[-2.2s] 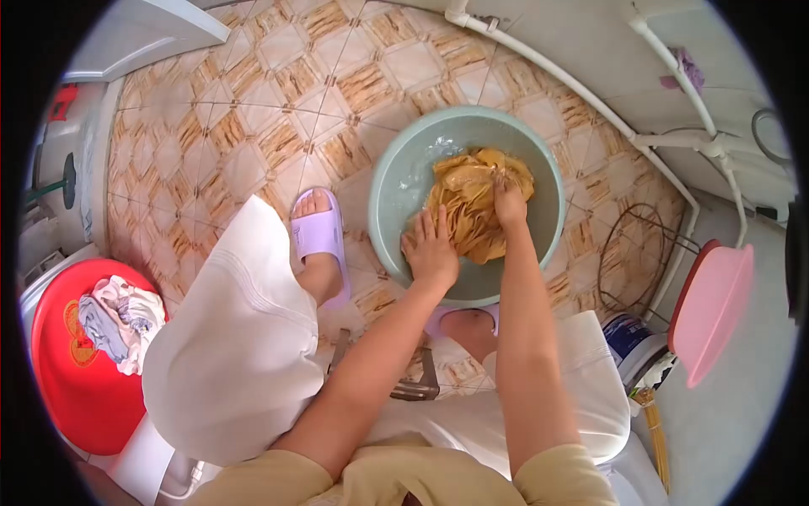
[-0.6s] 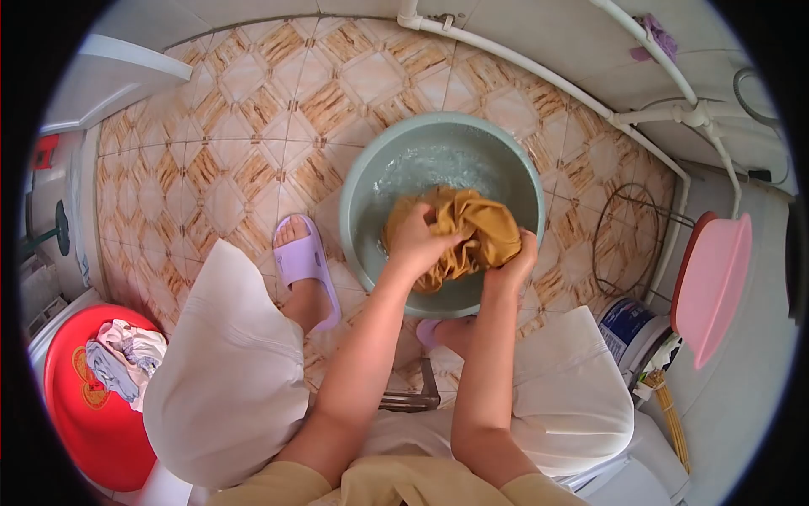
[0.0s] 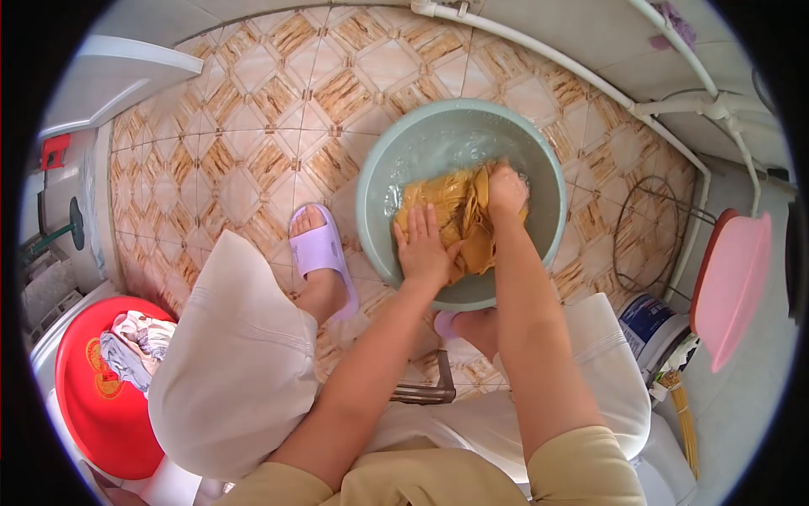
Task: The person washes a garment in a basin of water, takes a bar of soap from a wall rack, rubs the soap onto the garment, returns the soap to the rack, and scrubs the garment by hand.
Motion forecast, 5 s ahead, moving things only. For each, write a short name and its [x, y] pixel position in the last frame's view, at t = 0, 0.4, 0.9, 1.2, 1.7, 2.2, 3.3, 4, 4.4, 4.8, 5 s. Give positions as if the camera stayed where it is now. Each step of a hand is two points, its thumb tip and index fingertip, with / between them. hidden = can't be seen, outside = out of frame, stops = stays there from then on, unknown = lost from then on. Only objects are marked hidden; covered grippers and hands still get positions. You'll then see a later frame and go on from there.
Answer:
mustard yellow garment: [458, 218] [462, 211] [457, 211] [463, 215] [464, 207] [467, 204] [471, 211] [480, 205] [481, 201] [457, 204] [457, 204]
left hand: [458, 243]/[425, 203] [447, 251]/[431, 202] [457, 246]/[428, 197] [443, 239]/[428, 206] [458, 246]/[432, 202] [444, 237]/[432, 199] [427, 210]/[408, 205] [431, 216]/[413, 205] [428, 218]/[414, 210] [442, 197]/[431, 197] [493, 202]/[494, 203]
right hand: [485, 169]/[499, 172] [447, 217]/[471, 210] [496, 180]/[501, 162] [437, 216]/[452, 201] [487, 196]/[495, 174] [479, 171]/[490, 169] [455, 163]/[467, 162] [444, 175]/[457, 170] [432, 209]/[445, 199] [480, 192]/[481, 177] [526, 217]/[519, 199]

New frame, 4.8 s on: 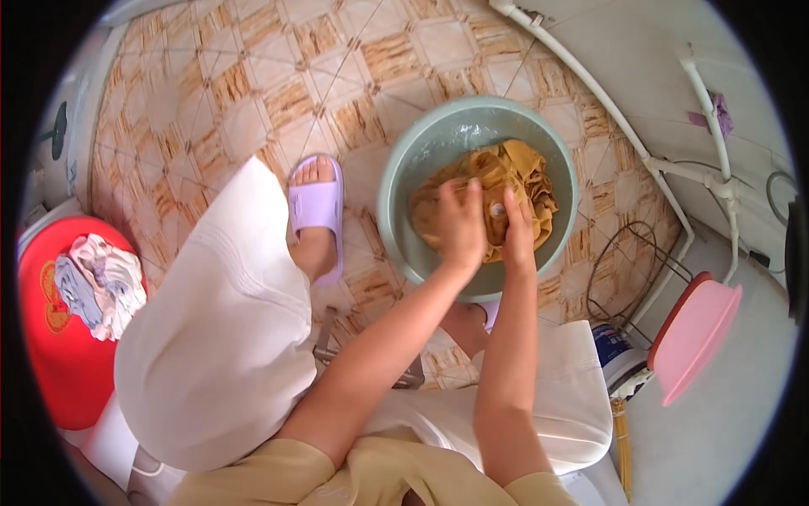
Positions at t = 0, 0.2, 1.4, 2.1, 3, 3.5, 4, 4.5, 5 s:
mustard yellow garment: [487, 196] [487, 196] [486, 193] [468, 191] [481, 190] [478, 205] [472, 199] [469, 207] [478, 204]
left hand: [477, 187]/[460, 184] [530, 207]/[522, 208] [516, 222]/[515, 201] [478, 257]/[465, 230] [467, 222]/[452, 221] [468, 206]/[475, 179] [478, 265]/[482, 233] [461, 242]/[437, 188] [460, 237]/[434, 189]
right hand: [509, 193]/[509, 179] [545, 228]/[538, 209] [515, 233]/[518, 227] [486, 190]/[498, 174] [497, 181]/[503, 187] [502, 214]/[482, 231] [473, 184]/[490, 152] [507, 174]/[516, 170] [461, 179]/[478, 166]

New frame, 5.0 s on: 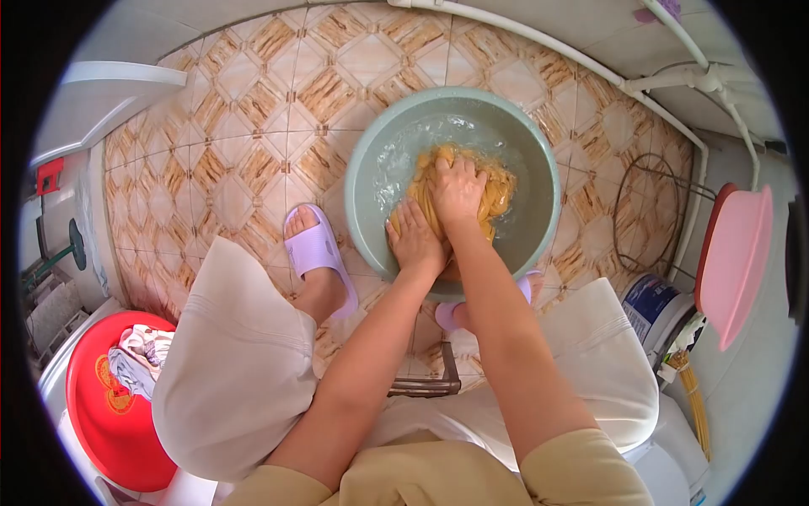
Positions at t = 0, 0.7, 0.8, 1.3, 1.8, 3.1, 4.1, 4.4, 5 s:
mustard yellow garment: [458, 199] [464, 196] [464, 189] [457, 199] [459, 200] [442, 205] [443, 193] [441, 198] [452, 223]
left hand: [450, 237]/[409, 200] [448, 234]/[413, 202] [447, 231]/[408, 200] [449, 239]/[423, 204] [444, 235]/[410, 202] [438, 231]/[425, 205] [439, 253]/[418, 217] [413, 187]/[405, 184] [461, 193]/[446, 201]
right hand: [431, 181]/[443, 162] [429, 192]/[440, 183] [434, 169]/[448, 162] [428, 233]/[446, 200] [442, 174]/[463, 150] [444, 227]/[452, 209] [447, 170]/[446, 168] [472, 163]/[485, 154] [496, 190]/[481, 190]

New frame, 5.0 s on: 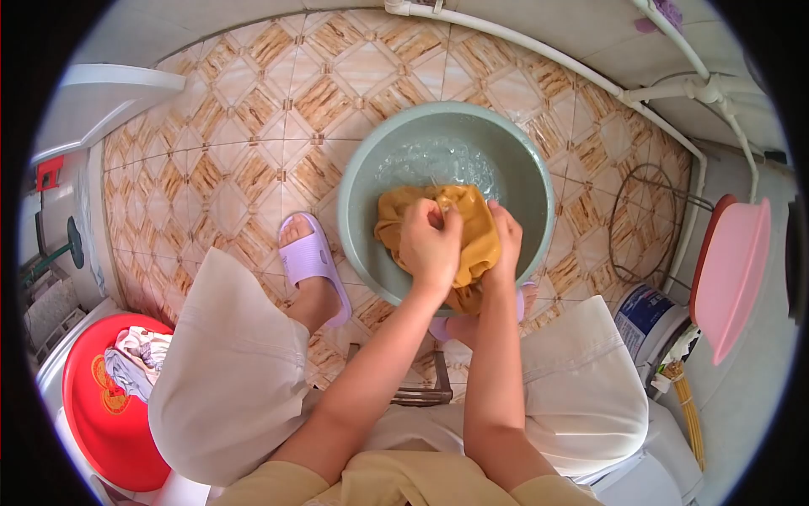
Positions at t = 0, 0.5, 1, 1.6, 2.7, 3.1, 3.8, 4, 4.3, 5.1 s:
mustard yellow garment: [445, 237] [436, 228] [436, 216] [442, 210] [445, 225] [454, 230] [453, 233] [459, 219] [463, 214] [460, 210]
left hand: [454, 207]/[439, 214] [431, 206]/[421, 198] [429, 161]/[426, 178] [442, 234]/[392, 187] [427, 257]/[405, 221] [429, 249]/[416, 213] [432, 256]/[411, 222] [435, 265]/[412, 225] [439, 264]/[411, 227] [434, 260]/[411, 218]
right hand: [489, 203]/[475, 203] [447, 195]/[461, 194] [464, 168]/[463, 174] [493, 194]/[499, 193] [443, 200]/[454, 182] [435, 227]/[452, 211] [450, 234]/[455, 200] [430, 251]/[435, 233] [428, 189]/[441, 177] [430, 190]/[443, 190]

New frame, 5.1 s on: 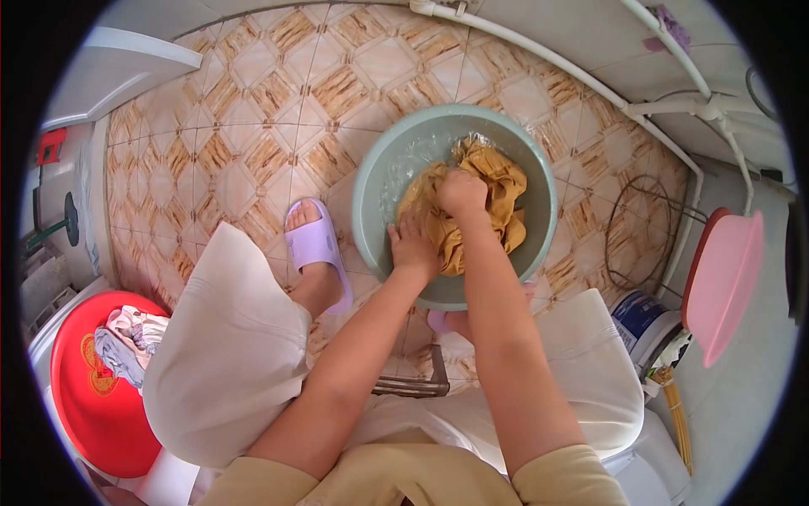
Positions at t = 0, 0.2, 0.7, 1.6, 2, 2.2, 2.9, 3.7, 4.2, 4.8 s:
mustard yellow garment: [468, 205] [458, 211] [465, 207] [451, 204] [460, 216] [444, 221] [449, 207] [453, 205] stops
left hand: [439, 252]/[419, 210] [417, 192]/[405, 189] [423, 154]/[445, 165] [431, 176]/[424, 184] [432, 197]/[425, 214] [429, 238]/[409, 213] [448, 257]/[432, 223] [445, 256]/[431, 222] [451, 252]/[435, 218] [454, 249]/[438, 214]
right hand: [439, 184]/[451, 185] [483, 172]/[499, 163] [515, 166]/[487, 168] [457, 166]/[476, 179] [534, 190]/[522, 184] [497, 194]/[516, 181] [453, 198]/[473, 185] [436, 220]/[455, 219] [484, 193]/[493, 172] [496, 173]/[493, 170]

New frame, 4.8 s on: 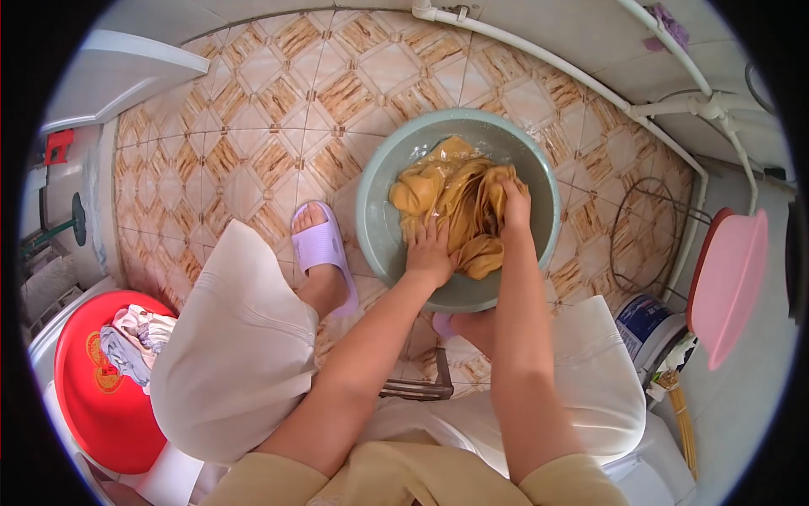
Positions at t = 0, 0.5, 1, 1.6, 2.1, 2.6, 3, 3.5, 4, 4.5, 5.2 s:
mustard yellow garment: [459, 205] [456, 203] [458, 208] [461, 206] [458, 204] [457, 229] [471, 207] [443, 206] [455, 213] [453, 212] [451, 232]
right hand: [500, 176]/[496, 174] [466, 183]/[483, 184] [448, 223]/[469, 216] [461, 233]/[478, 224] [488, 184]/[493, 195] [475, 255]/[452, 241] [516, 217]/[510, 213] [456, 179]/[474, 167] [438, 228]/[449, 216] [461, 160]/[481, 155] [448, 222]/[463, 208]

